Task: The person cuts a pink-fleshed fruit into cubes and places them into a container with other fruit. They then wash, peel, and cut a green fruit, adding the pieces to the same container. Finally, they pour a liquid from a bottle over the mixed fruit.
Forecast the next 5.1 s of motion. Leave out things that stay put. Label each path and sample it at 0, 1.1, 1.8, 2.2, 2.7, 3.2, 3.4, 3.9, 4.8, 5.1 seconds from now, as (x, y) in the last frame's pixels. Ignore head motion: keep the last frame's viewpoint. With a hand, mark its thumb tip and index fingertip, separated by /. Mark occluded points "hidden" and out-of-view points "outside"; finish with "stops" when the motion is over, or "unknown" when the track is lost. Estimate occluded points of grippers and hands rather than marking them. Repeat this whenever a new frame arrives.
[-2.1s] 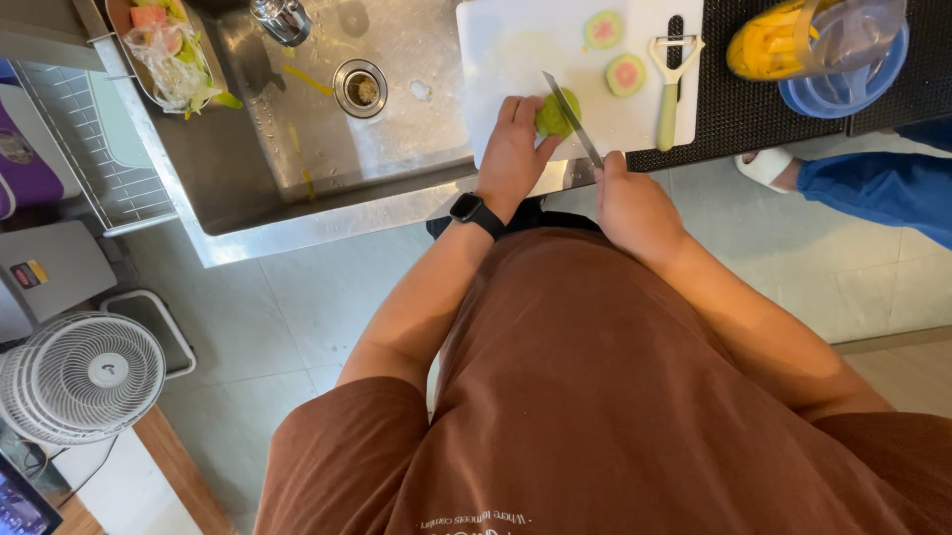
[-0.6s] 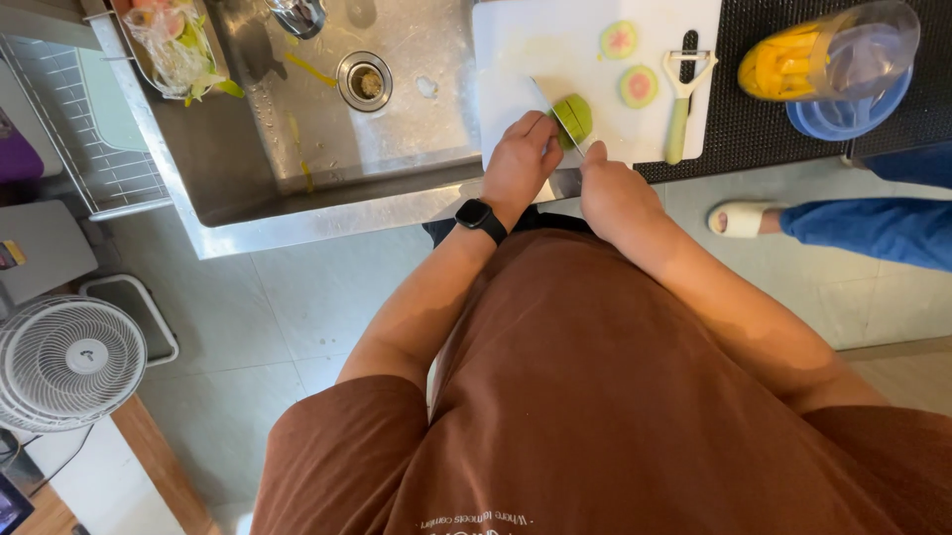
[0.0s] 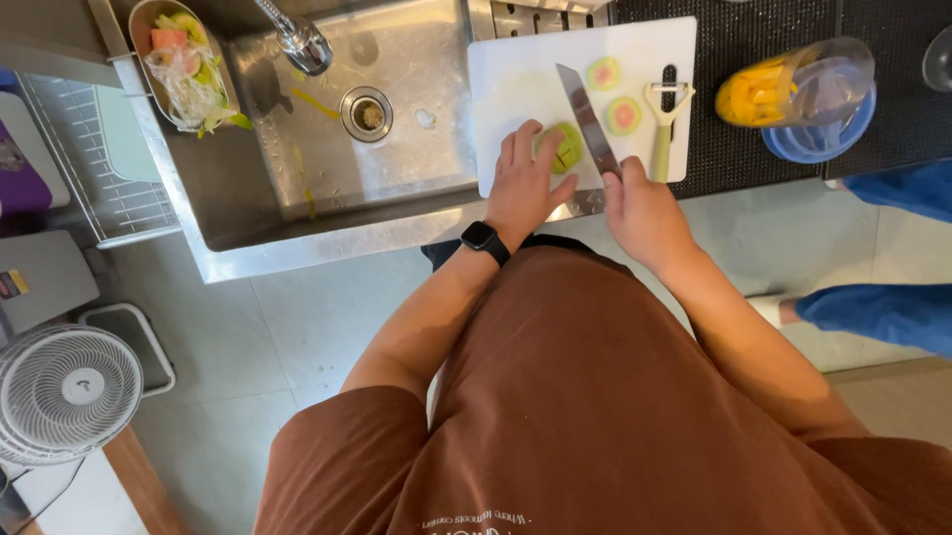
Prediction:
cleaver knife with wooden handle: (592, 131) (578, 174) (549, 182) stops
clear plastic container of diced fruit: hidden outside outside outside (529, 17) (516, 54) (508, 63) (529, 59) (274, 119) (140, 183)
left hand: (570, 176)/(559, 140) outside outside outside/(451, 2) (462, 121)/(466, 79) (458, 154)/(448, 106) (450, 161)/(441, 114) (457, 165)/(432, 112) (229, 217)/(213, 158) (90, 261)/(109, 209)
right hand: (610, 180)/(623, 185) (590, 210)/(608, 178) outside (627, 6)/(634, 44) (642, 3)/outside (564, 57)/(568, 40) (568, 56)/(559, 31) (445, 144)/(437, 117) (248, 224)/(227, 209) (169, 258)/(155, 255)

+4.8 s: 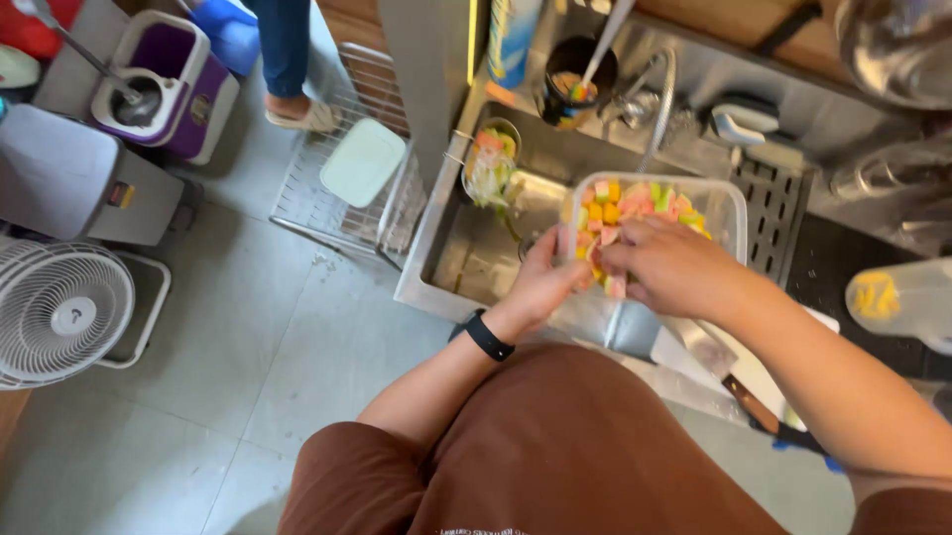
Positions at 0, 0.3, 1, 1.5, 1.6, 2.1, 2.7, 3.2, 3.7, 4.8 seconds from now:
clear plastic container of diced fruit: (656, 238) (592, 229) (538, 200) (538, 229) (541, 230) (560, 246) (636, 280) (634, 286) (623, 268) (617, 262)
left hand: (586, 275)/(577, 232) (528, 253)/(532, 227) (484, 224)/(481, 218) (480, 253)/(487, 238) (477, 259)/(488, 240) (497, 268)/(504, 244) (555, 293)/(562, 267) (557, 299)/(570, 267) (545, 288)/(555, 244) (539, 283)/(548, 241)
right hand: (629, 289)/(615, 273) (558, 279)/(547, 272) (586, 219)/(593, 193) (543, 256)/(543, 225) (530, 275)/(531, 265) (535, 290)/(532, 274) (638, 295)/(653, 277) (588, 281)/(604, 253) (602, 274)/(621, 255) (710, 270)/(704, 241)

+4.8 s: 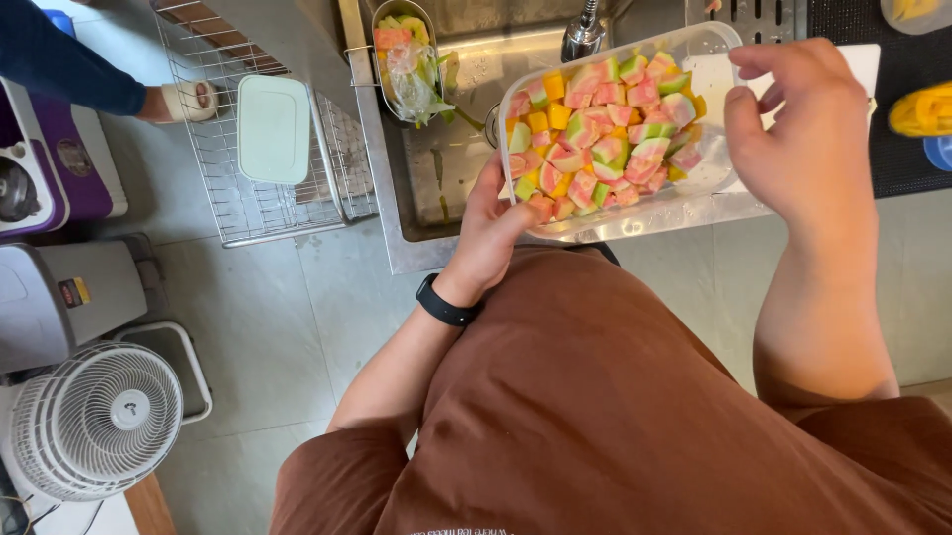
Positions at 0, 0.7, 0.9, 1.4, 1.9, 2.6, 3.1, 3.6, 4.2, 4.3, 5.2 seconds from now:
clear plastic container of diced fruit: (620, 132) (624, 145) (629, 158) (631, 154) (608, 150) (629, 168) (617, 140) (612, 141) (625, 134) (619, 137) (593, 116)
left hand: (542, 207)/(528, 146) (543, 224)/(532, 154) (543, 231)/(534, 157) (551, 232)/(543, 161) (526, 214)/(534, 161) (552, 128)/(570, 152) (535, 111)/(564, 120) (547, 119)/(552, 132) (538, 150)/(549, 150) (537, 152)/(550, 146) (497, 116)/(453, 91)
right hand: (747, 95)/(728, 57) (699, 139)/(686, 94) (698, 157)/(683, 125) (710, 180)/(704, 143) (726, 142)/(727, 173) (700, 156)/(709, 175) (703, 153)/(703, 163) (688, 147)/(699, 165) (565, 116)/(608, 111) (578, 118)/(605, 114) (674, 129)/(689, 77)

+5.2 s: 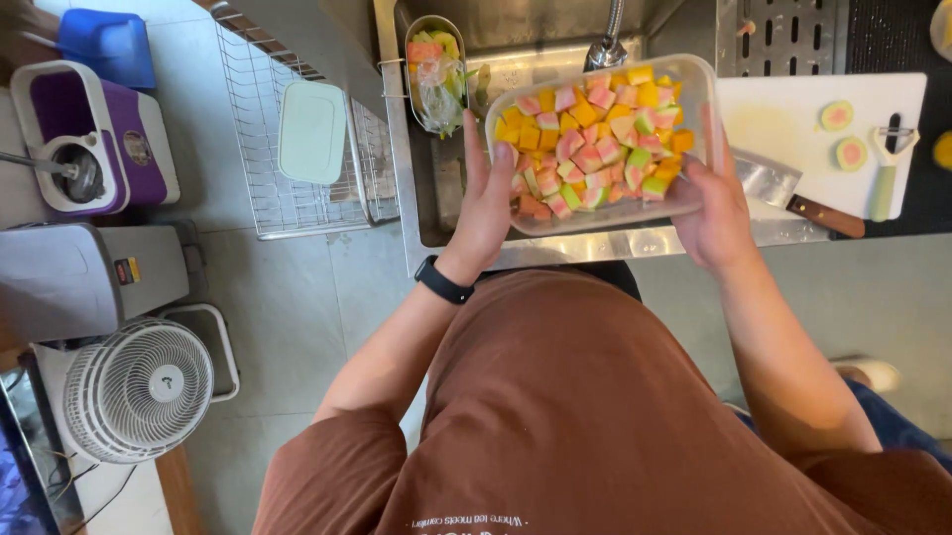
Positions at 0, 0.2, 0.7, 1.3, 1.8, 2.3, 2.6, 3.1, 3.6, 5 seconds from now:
clear plastic container of diced fruit: (601, 144) (585, 144) (595, 139) (581, 155) (584, 154) (635, 165) (731, 223) outside outside outside
left hand: (504, 142)/(469, 116) (512, 141)/(499, 109) (523, 134)/(499, 109) (501, 155)/(499, 126) (505, 157)/(500, 128) (568, 168)/(549, 134) (689, 228)/(659, 165) outside outside outside
right hand: (683, 159)/(702, 109) (673, 156)/(686, 114) (707, 129)/(688, 101) (685, 149)/(678, 121) (690, 150)/(675, 124) (741, 180)/(734, 150) (867, 247)/(846, 217) outside outside unknown

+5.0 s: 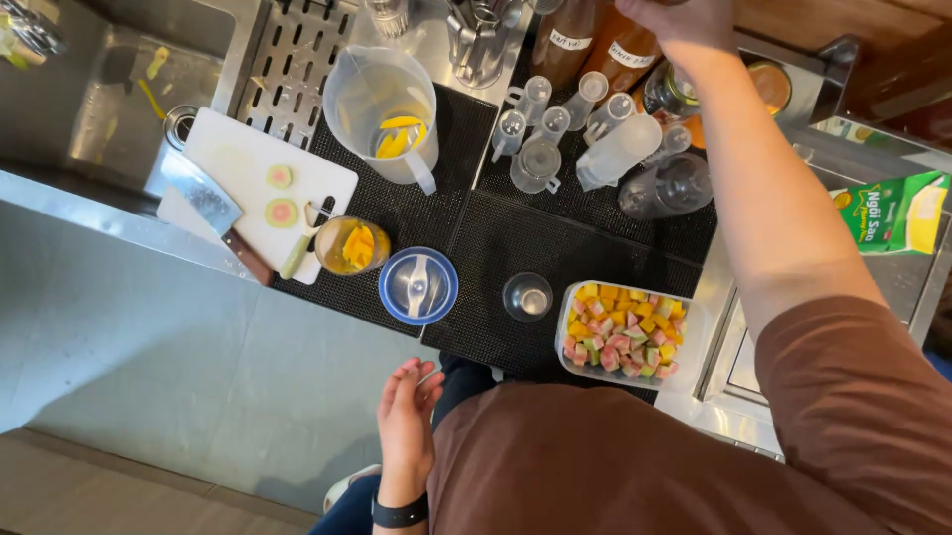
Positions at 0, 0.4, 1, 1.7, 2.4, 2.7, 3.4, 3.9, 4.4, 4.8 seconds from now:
swing-top glass bottle of orange syrup: hidden (769, 164) (758, 430) (501, 389) (411, 415) (414, 412) (430, 380) (509, 357) (728, 377) (756, 426)
clear cocktail shaker cup: (665, 189) (665, 189) (665, 189) (677, 190) (660, 196) (651, 207) stops
clear domed shaker lid: (527, 296) (527, 296) (527, 296) (527, 296) (527, 296) (534, 299) (662, 226) (698, 208) (698, 208) hidden
left hand: (411, 372)/(416, 361) (592, 341)/(564, 275) (702, 471)/(724, 395) (594, 458)/(565, 415) (511, 457)/(475, 415) (514, 455)/(486, 442) (495, 445)/(463, 400) (562, 444)/(524, 375) outside/(722, 371) outside/(935, 509)

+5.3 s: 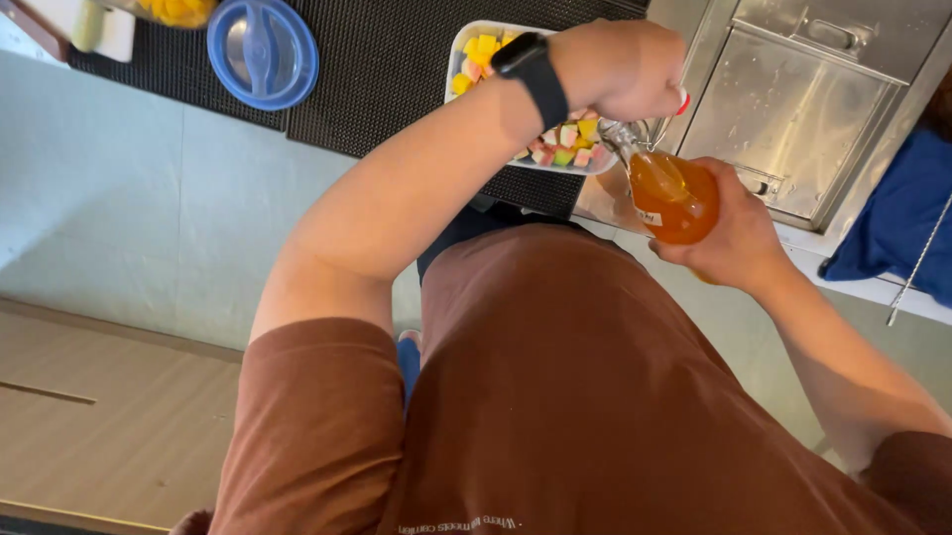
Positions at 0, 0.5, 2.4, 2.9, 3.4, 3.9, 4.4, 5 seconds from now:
swing-top glass bottle of orange syrup: (669, 190) (662, 192) (691, 197) (660, 186) (664, 194) (652, 206) (650, 214) (558, 171)
left hand: (676, 99)/(630, 109) (669, 113)/(657, 99) (670, 96)/(657, 82) unknown
right hand: (657, 248)/(694, 167) (642, 244)/(682, 169) (663, 258)/(707, 170) (640, 249)/(685, 154) (638, 250)/(684, 160) (629, 263)/(671, 170) (625, 273)/(670, 180) (526, 230)/(578, 120)

